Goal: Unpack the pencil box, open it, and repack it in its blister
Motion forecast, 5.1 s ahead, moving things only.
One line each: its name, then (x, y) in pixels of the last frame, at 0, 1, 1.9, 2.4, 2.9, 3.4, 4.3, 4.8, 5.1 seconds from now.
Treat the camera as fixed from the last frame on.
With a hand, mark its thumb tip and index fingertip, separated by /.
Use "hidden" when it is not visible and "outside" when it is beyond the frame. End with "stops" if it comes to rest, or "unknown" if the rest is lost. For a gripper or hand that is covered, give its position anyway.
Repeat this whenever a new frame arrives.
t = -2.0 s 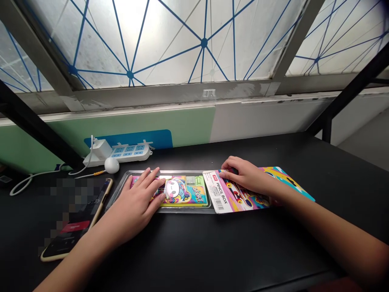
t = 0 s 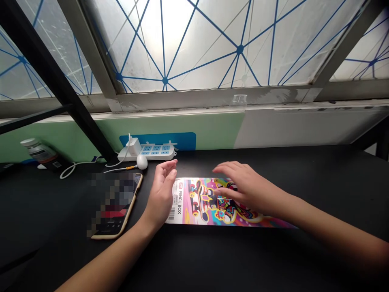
colorful printed backing card: (225, 203) (222, 198) (215, 213) (217, 194) (216, 172) (207, 192) (236, 195) (262, 194) (274, 191)
clear plastic blister tray: hidden (226, 199) (215, 197) (220, 191) (222, 190) (212, 209) (172, 181) (209, 195) (207, 191)
green cartoon pencil box: hidden hidden (220, 193) (225, 189) (228, 191) (220, 209) (214, 198) (212, 192) (212, 192)
left hand: (174, 169)/(176, 164) (177, 170)/(175, 168) (195, 210)/(196, 180) (192, 202)/(205, 179) (192, 190)/(194, 169) (197, 205)/(200, 198) (208, 213)/(197, 179) (208, 213)/(196, 180) (201, 206)/(190, 177)
right hand: (214, 191)/(213, 176) (252, 182)/(255, 178) (261, 208)/(235, 184) (250, 200)/(243, 166) (251, 202)/(253, 163) (242, 209)/(236, 199) (248, 204)/(235, 182) (255, 205)/(241, 184) (255, 217)/(235, 183)

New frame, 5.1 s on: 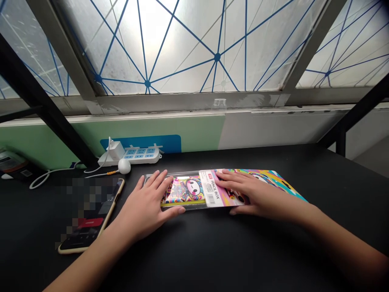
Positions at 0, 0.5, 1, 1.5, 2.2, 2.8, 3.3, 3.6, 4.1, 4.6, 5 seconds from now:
colorful printed backing card: (250, 188) (286, 187) (227, 268) (199, 232) (200, 226) stops
clear plastic blister tray: (188, 191) (176, 183) (187, 181) (190, 182) (185, 178) (189, 179) (188, 183) (190, 184) (191, 189) (189, 195) (195, 192)
green cartoon pencil box: (185, 190) (172, 182) (183, 181) (187, 181) (184, 177) (190, 178) (187, 183) (190, 182) (191, 186) (188, 186) (189, 180)
left hand: (182, 207)/(173, 178) (167, 193)/(163, 172) (169, 181)/(168, 169) (174, 184)/(171, 168) (175, 208)/(176, 175) (176, 202)/(176, 175) (175, 190)/(173, 173) (173, 186)/(168, 166) (169, 184)/(166, 169) (167, 183)/(161, 158) (164, 179)/(160, 173)
right hand: (232, 214)/(215, 182) (247, 183)/(230, 170) outside/(180, 267) (175, 234)/(173, 229) (208, 181)/(206, 175) (209, 185)/(204, 168) (209, 187)/(202, 169) (210, 191)/(204, 170) (211, 193)/(209, 175) (210, 184)/(205, 185) (212, 182)/(208, 163)

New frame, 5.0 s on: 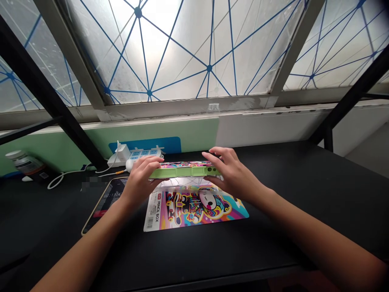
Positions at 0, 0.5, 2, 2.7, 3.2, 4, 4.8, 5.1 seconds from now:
green cartoon pencil box: (185, 170) (193, 210) (199, 212) (200, 219) (198, 219) (193, 207) (194, 208) (195, 210)
left hand: (166, 174)/(163, 169) (157, 222)/(167, 210) (162, 230)/(159, 203) (161, 224)/(165, 218) (162, 231)/(160, 205) (166, 226)/(152, 190) (161, 226)/(154, 196) (148, 222)/(156, 202)
right hand: (207, 174)/(202, 159) (231, 219)/(222, 214) (240, 240)/(233, 195) (239, 209)/(236, 209) (231, 206)/(227, 200) (187, 191)/(188, 193) (242, 254)/(228, 189) (233, 221)/(224, 191)

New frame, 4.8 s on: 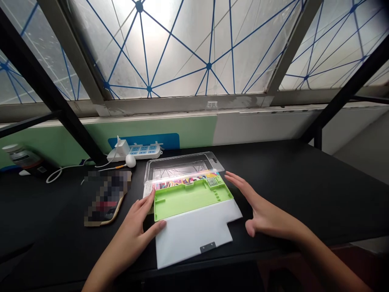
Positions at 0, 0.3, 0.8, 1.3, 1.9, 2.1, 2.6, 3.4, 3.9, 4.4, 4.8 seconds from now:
colorful printed backing card: (184, 181) (184, 181) (184, 181) (184, 181) (184, 181) (187, 181) (194, 187) (205, 196) (232, 171) (239, 172) (241, 171)
clear plastic blister tray: (183, 168) (183, 168) (183, 168) (183, 168) (183, 168) (183, 168) (183, 164) (180, 167) (177, 174) stops
green cartoon pencil box: (192, 200) (193, 201) (195, 201) (180, 151) (181, 165) (183, 164) (180, 163) (177, 166) (174, 173) stops
left hand: (161, 215)/(154, 189) (150, 211)/(156, 194) (158, 215)/(158, 197) (163, 164)/(148, 147) (167, 177)/(154, 161) (178, 178)/(172, 159) (175, 174)/(172, 162) (172, 176)/(173, 167) (177, 183)/(182, 172) (177, 187)/(182, 175) (179, 185)/(181, 175)
right hand: (235, 239)/(224, 182) (228, 211)/(220, 185) (229, 213)/(226, 181) (207, 159)/(206, 142) (202, 171)/(202, 158) (195, 200)/(186, 190) (195, 220)/(188, 194) (200, 189)/(207, 185) (216, 165)/(218, 164) (224, 166)/(230, 168) (226, 165)/(231, 166)

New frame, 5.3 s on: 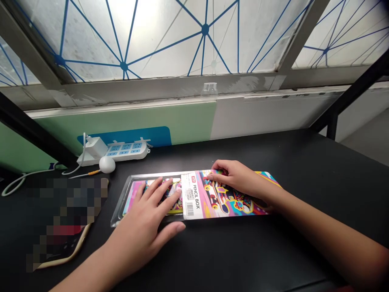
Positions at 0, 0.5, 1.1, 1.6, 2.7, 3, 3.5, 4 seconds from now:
colorful printed backing card: (234, 194) (259, 193) (203, 196) (207, 194) (193, 184) (192, 197) (189, 200) (190, 203)
clear plastic blister tray: (170, 199) (198, 199) (129, 209) hidden (189, 170) (188, 183) (186, 183) (187, 186)
green cartoon pencil box: (168, 197) (195, 198) hidden hidden (190, 170) (189, 180) (187, 181) (188, 183)
left hand: (177, 220)/(183, 192) (156, 192)/(156, 167) (120, 188)/(135, 162) (153, 190)/(155, 170) (141, 180)/(146, 173) (161, 204)/(165, 202) (164, 199)/(166, 173) (163, 197)/(159, 167)
right hand: (206, 175)/(213, 177) (233, 178)/(229, 170) (176, 186)/(184, 178) (216, 173)/(215, 163) (223, 177)/(226, 175) (217, 191)/(222, 192) (211, 193)/(205, 172) (210, 200)/(205, 167)

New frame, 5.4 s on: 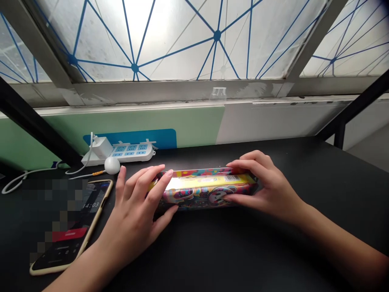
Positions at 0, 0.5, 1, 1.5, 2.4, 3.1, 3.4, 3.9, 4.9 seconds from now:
colorful printed backing card: (202, 173) (196, 183) (195, 192) (198, 191) (215, 190) (236, 191) (246, 191) (254, 189) (281, 183)
clear plastic blister tray: (202, 191) (198, 196) hidden hidden (145, 183) (171, 196) (185, 196) (190, 194) (171, 186)
green cartoon pencil box: (202, 192) (198, 196) hidden hidden hidden (185, 195) (185, 195) (185, 195) (167, 186)
left hand: (168, 198)/(174, 172) (171, 204)/(180, 189) (177, 212)/(181, 203) (180, 219)/(174, 180) (180, 219)/(173, 181) (180, 220)/(176, 182) (180, 220)/(175, 183) (179, 219)/(173, 184) (158, 193)/(150, 178)
right hand: (227, 191)/(229, 167) (228, 194)/(221, 184) (219, 210)/(209, 201) (218, 229)/(198, 192) (215, 240)/(195, 194) (215, 241)/(196, 192) (227, 225)/(207, 193) (216, 240)/(199, 186) (248, 178)/(226, 165)

